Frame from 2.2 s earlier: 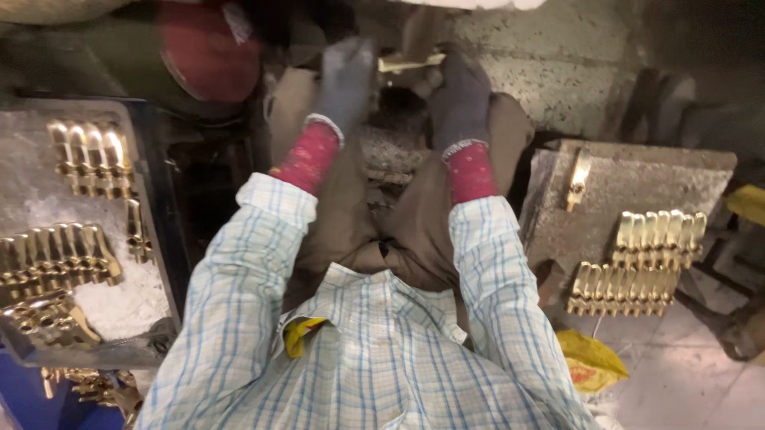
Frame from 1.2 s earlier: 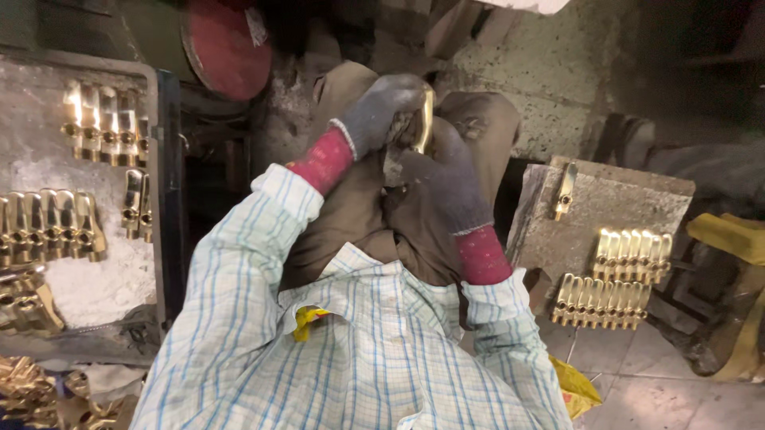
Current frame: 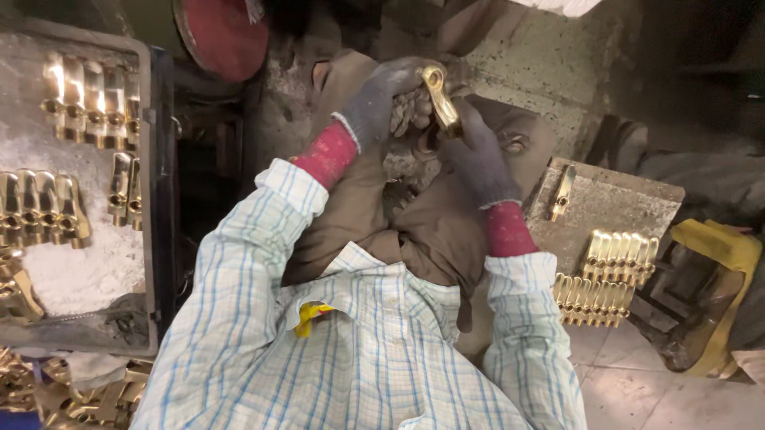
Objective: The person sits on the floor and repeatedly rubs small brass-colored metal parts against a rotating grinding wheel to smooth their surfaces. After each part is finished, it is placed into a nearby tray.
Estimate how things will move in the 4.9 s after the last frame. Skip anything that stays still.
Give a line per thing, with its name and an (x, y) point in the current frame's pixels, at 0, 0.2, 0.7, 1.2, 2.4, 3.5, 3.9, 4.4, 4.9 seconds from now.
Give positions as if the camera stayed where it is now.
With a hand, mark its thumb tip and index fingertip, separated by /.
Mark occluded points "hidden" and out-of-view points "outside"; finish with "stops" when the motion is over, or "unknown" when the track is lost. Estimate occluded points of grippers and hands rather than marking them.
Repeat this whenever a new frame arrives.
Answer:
brass tap body: (441, 100) (441, 91) (442, 93) (441, 91) (437, 92) (439, 80) (430, 108) (437, 64) (413, 104)
left hand: (415, 72)/(436, 71) (423, 67)/(439, 69) (429, 64)/(440, 68) (435, 90)/(442, 75) (426, 90)/(428, 74) (421, 86)/(424, 61) (373, 81)/(391, 83) (403, 28)/(418, 16) (394, 32)/(414, 53)
right hand: (444, 136)/(449, 102) (438, 131)/(453, 111) (424, 138)/(428, 125) (444, 113)/(432, 115) (426, 112)/(421, 110) (433, 101)/(431, 113) (454, 134)/(449, 118) (473, 57)/(465, 72) (418, 155)/(419, 147)

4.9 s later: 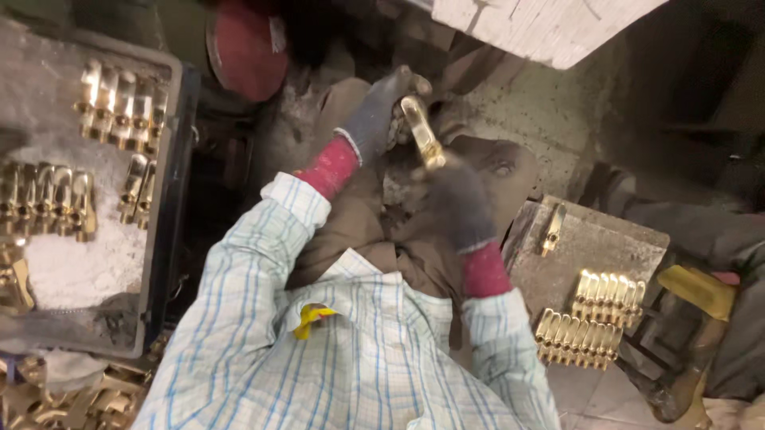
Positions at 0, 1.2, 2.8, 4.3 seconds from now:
brass tap body: (422, 131) (391, 151) hidden hidden
left hand: (407, 66)/(425, 86) (399, 171)/(386, 143) (299, 36)/(302, 22) (316, 64)/(317, 53)
right hand: (425, 178)/(426, 171) (379, 201)/(382, 180) (538, 268)/(555, 269) (518, 279)/(536, 284)

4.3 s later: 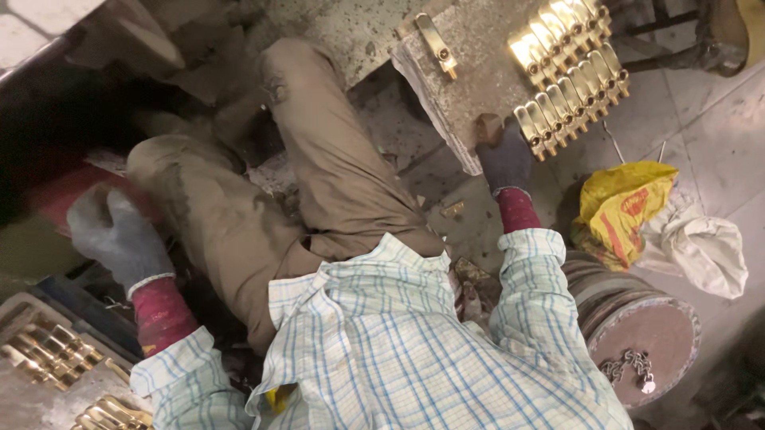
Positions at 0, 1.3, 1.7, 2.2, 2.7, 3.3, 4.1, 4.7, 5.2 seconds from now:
brass tap body: (528, 60) (319, 97) (217, 88) (225, 72) (214, 85) (294, 142) (238, 52) (247, 54) (233, 70)
brown polishing compound bar: (489, 129) (505, 139) stops
left hand: (115, 194)/(107, 184) (208, 139)/(218, 112) (149, 81)/(169, 73) (154, 68)/(179, 68) (145, 88)/(168, 106) (218, 163)/(225, 144) (214, 85)/(218, 76) (202, 79)/(214, 68) (204, 81)/(233, 76)
right hand: (476, 142)/(500, 127) (374, 116)/(366, 77) (258, 94)/(251, 85) (255, 74)/(255, 62) (253, 56)/(235, 73) (278, 164)/(266, 130) (236, 10)/(238, 25) (260, 17)/(262, 24) (244, 60)/(246, 56)

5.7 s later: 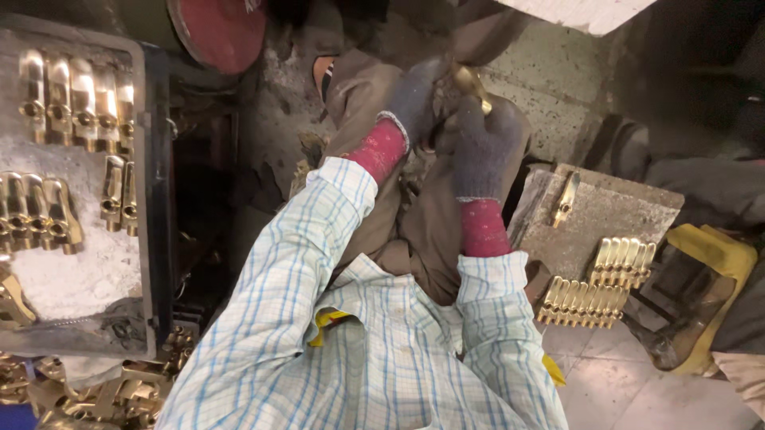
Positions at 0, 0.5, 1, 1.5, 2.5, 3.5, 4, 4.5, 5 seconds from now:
brass tap body: (471, 87) (460, 89) (462, 90) (458, 101) (459, 88) (459, 79) (447, 68) (448, 140) (469, 85)
left hand: (439, 53)/(456, 68) (434, 63)/(452, 74) (435, 96)/(435, 69) (426, 64)/(443, 71) (447, 95)/(446, 69) (442, 58)/(461, 71) (433, 69)/(443, 62) (403, 145)/(419, 116) (424, 65)/(439, 71)
right hand: (467, 96)/(457, 107) (455, 98)/(454, 94) (453, 96)/(452, 92) (462, 138)/(463, 134) (469, 106)/(479, 90) (475, 110)/(475, 97) (469, 97)/(469, 85) (490, 151)/(477, 138) (506, 93)/(505, 69)

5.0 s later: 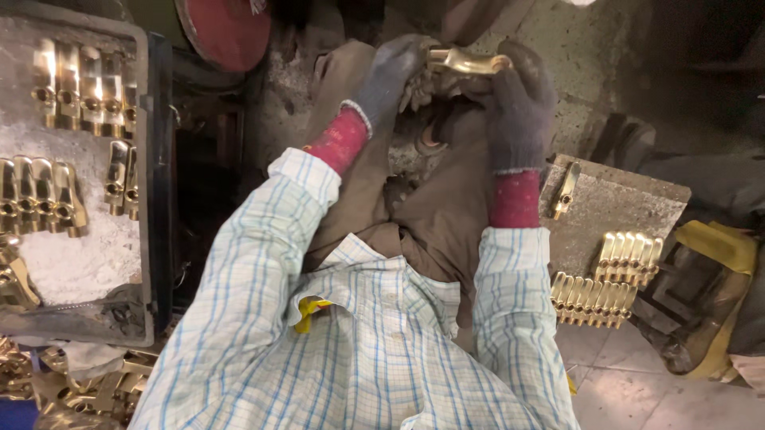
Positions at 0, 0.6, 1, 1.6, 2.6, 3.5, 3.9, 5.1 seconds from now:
brass tap body: (467, 62) (452, 60) (462, 49) (437, 51) (430, 42) (449, 103) (455, 79) (458, 69)
left hand: (423, 45)/(438, 52) (416, 35)/(426, 60) (423, 43)/(431, 34) (408, 18)/(414, 33) (404, 7)/(402, 34) (446, 59)/(456, 69) (434, 45)/(451, 54) (442, 49)/(455, 56)
right hand: (505, 67)/(503, 43) (498, 44)/(490, 43) (465, 70)/(478, 52) (434, 68)/(462, 53) (435, 68)/(456, 54) (429, 137)/(435, 129) (439, 82)/(438, 97) (452, 105)/(467, 90)

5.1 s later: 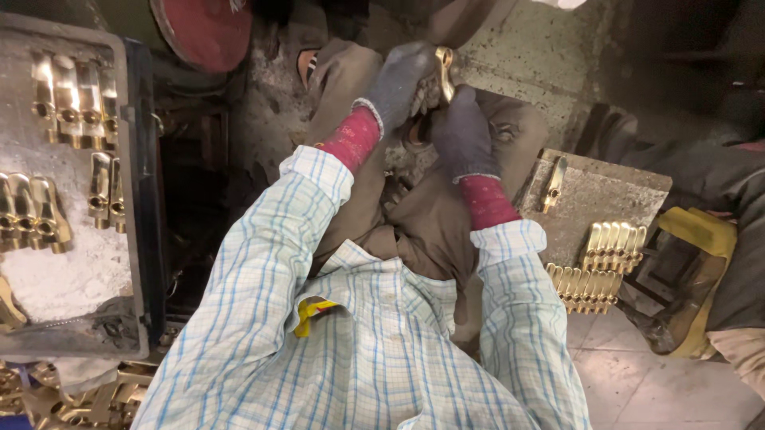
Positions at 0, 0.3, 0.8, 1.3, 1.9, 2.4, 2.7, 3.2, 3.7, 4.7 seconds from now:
brass tap body: (446, 75) (440, 79) (440, 82) (435, 81) (439, 68) (441, 77) (435, 81) (436, 83) (430, 98) (437, 58)
left hand: (429, 56)/(443, 62) (431, 52)/(443, 66) (425, 55)/(439, 58) (422, 78)/(425, 85) (425, 44)/(429, 54) (428, 76)/(432, 54) (420, 67)/(428, 65) (418, 55)/(424, 66) (392, 84)/(405, 84) (397, 16)/(405, 10)
right hand: (439, 111)/(455, 96) (425, 120)/(440, 105) (440, 111)/(445, 123) (432, 115)/(428, 118) (425, 100)/(428, 109) (426, 100)/(423, 97) (425, 99)/(418, 101) (428, 101)/(415, 100) (439, 133)/(435, 126) (469, 47)/(449, 63)

